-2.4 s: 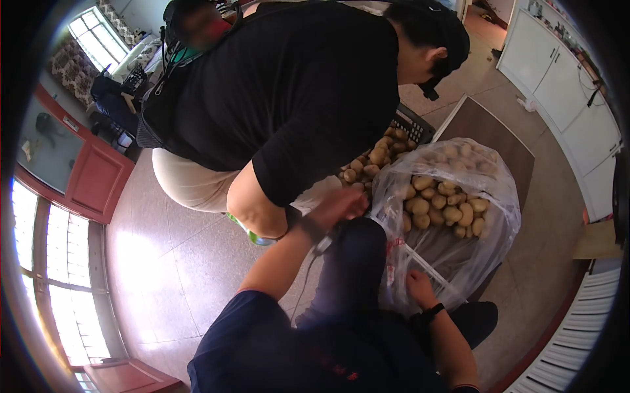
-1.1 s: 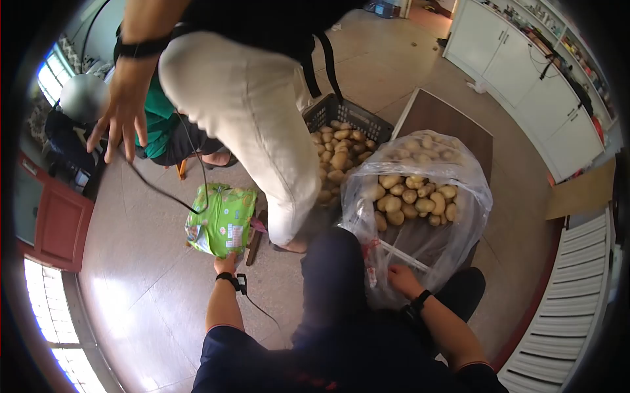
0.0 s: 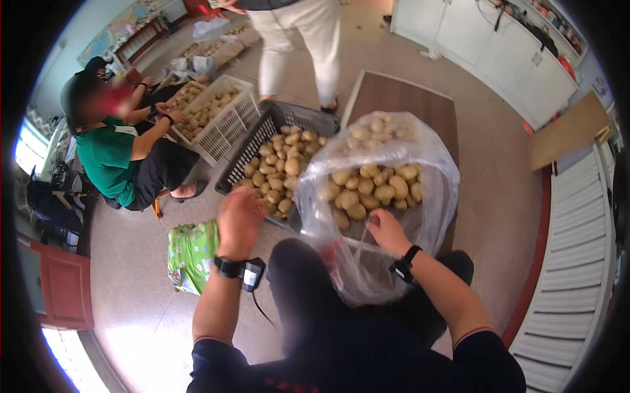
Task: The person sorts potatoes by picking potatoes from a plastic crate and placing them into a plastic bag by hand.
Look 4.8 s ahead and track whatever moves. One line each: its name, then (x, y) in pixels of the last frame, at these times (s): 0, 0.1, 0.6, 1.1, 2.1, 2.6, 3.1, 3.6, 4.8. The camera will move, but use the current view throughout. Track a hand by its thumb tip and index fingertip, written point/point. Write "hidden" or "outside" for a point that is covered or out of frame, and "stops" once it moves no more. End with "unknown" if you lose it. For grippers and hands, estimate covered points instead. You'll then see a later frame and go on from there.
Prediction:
yellow-brown potato: hidden hidden (345, 197) (351, 202) (323, 185) (289, 183) (282, 185) (275, 184) hidden
yellow-brown potato: hidden hidden hidden hidden hidden (382, 198) (394, 190) (396, 190) (359, 206)
left hand: (245, 194)/(250, 190) (281, 176)/(288, 173) (323, 173)/(326, 173) (322, 177)/(325, 180) (326, 188)/(322, 178) (284, 176)/(287, 177) (296, 188)/(283, 186) (292, 192)/(281, 191) (323, 178)/(324, 180)
right hand: (369, 225)/(374, 216) (363, 220)/(368, 208) (348, 210)/(343, 198) (356, 212)/(352, 196) (357, 212)/(361, 206) (381, 216)/(387, 200) (382, 208)/(383, 188) (383, 214)/(381, 197) (360, 204)/(357, 204)

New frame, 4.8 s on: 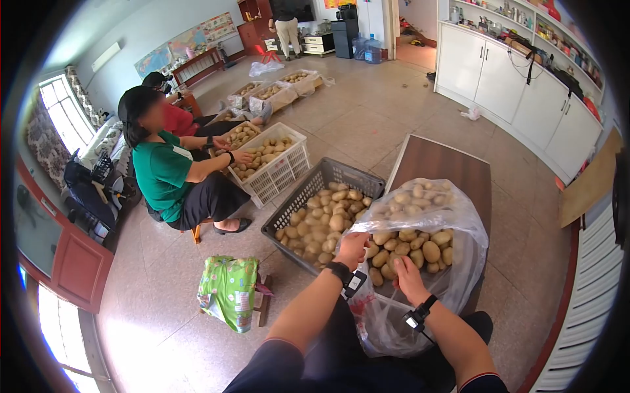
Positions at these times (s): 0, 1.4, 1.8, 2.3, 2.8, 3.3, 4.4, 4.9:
yellow-brown potato: (396, 262) (372, 239) (344, 234) (337, 236) (332, 236) (331, 237) (325, 234) hidden
left hand: (367, 234)/(368, 236) (366, 233)/(370, 234) (341, 228)/(343, 227) (336, 231)/(337, 229) (337, 232)/(336, 229) (329, 232)/(330, 228) (321, 232)/(322, 230) (330, 230)/(332, 228)
right hand: (398, 260)/(395, 260) (398, 257)/(400, 253) (408, 267)/(414, 252) (409, 271)/(414, 254) (405, 278)/(404, 263) (404, 275)/(402, 264) (403, 278)/(401, 266) (402, 282)/(402, 268)

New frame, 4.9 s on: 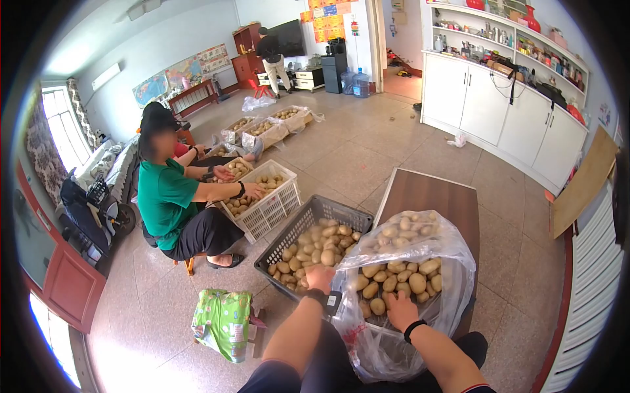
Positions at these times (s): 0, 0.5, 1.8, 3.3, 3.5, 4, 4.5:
large oval potato: (394, 298) (392, 301) (392, 318) (372, 290) (370, 289) (357, 270) (322, 266)
left hand: (321, 265)/(323, 263) (337, 264)/(338, 262) (335, 263)/(338, 263) (370, 274)/(373, 279) (370, 275)/(373, 281) (347, 261)/(352, 264) (329, 274)/(315, 265)
right hand: (392, 310)/(392, 298) (389, 317)/(393, 302) (393, 331)/(393, 314) (374, 292)/(374, 288) (377, 288)/(375, 288) (389, 296)/(385, 301) (394, 306)/(394, 306)

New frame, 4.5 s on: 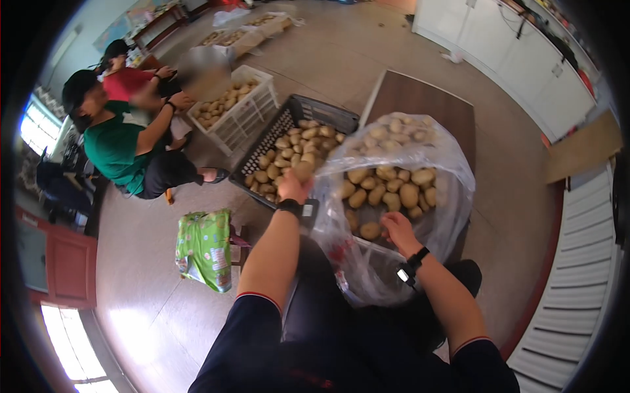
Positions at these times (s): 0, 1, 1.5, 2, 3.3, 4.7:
yellow-brown potato: (371, 230) (369, 234) (378, 231) (375, 203) (376, 204) (315, 175)
left hand: (310, 180)/(294, 171) (305, 168)/(307, 167) (319, 167)/(320, 166) (353, 174)/(356, 177) (380, 190)/(383, 197) (324, 177)/(317, 169)
right hand: (385, 219)/(385, 219) (372, 244)/(367, 229) (377, 240)/(378, 224) (374, 206)/(373, 201) (387, 189)/(374, 204) (400, 211)/(407, 191)

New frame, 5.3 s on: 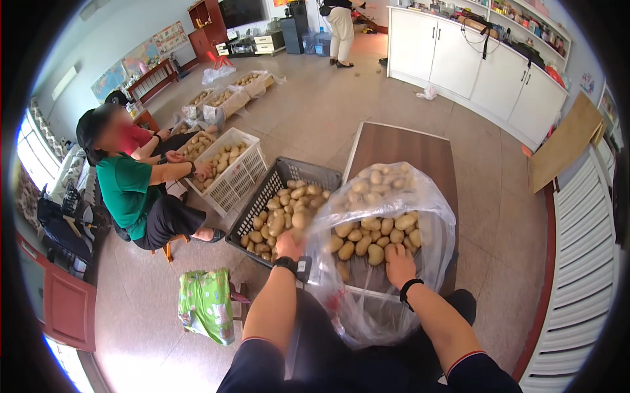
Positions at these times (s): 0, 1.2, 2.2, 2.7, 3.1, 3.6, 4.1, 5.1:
yellow-brown potato: (394, 253) (393, 263) (392, 264) (393, 264) (392, 265) (392, 265) (391, 269) (358, 252)
left hand: (301, 237)/(294, 230) (284, 229)/(285, 227) (300, 225)/(303, 226) (304, 225)/(306, 226) (308, 226)/(309, 225) (310, 225)/(311, 226) (313, 227)/(314, 226) (353, 240)/(358, 246)
right hand: (390, 264)/(390, 249) (390, 274)/(392, 260) (390, 276)/(393, 261) (390, 276)/(393, 262) (390, 277)/(392, 262) (390, 277)/(392, 261) (388, 278)/(392, 262) (363, 245)/(359, 255)

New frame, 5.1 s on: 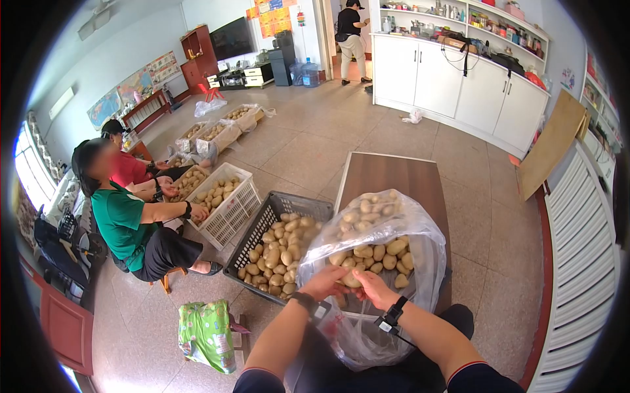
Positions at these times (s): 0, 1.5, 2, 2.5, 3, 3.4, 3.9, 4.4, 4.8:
yellow-brown potato: (351, 278) (298, 262) (290, 261) (287, 268) (277, 270) stops
yellow-brown potato: hidden hidden (369, 288) (369, 292) (370, 294) (371, 299) (372, 301) (357, 288) (347, 279)
left hand: (346, 268)/(351, 273) (288, 258)/(296, 256) (306, 269)/(289, 264) (287, 260)/(283, 262) (272, 268)/(266, 264) (282, 262)/(286, 264) (300, 259)/(303, 258) (331, 262)/(335, 265) (342, 263)/(346, 268)
right hand: (356, 271)/(352, 281) (367, 295)/(363, 281) (376, 291)/(373, 282) (375, 295)/(371, 286) (377, 298)/(373, 288) (377, 305)/(373, 294) (376, 310)/(373, 296) (359, 275)/(355, 285) (349, 271)/(346, 276)

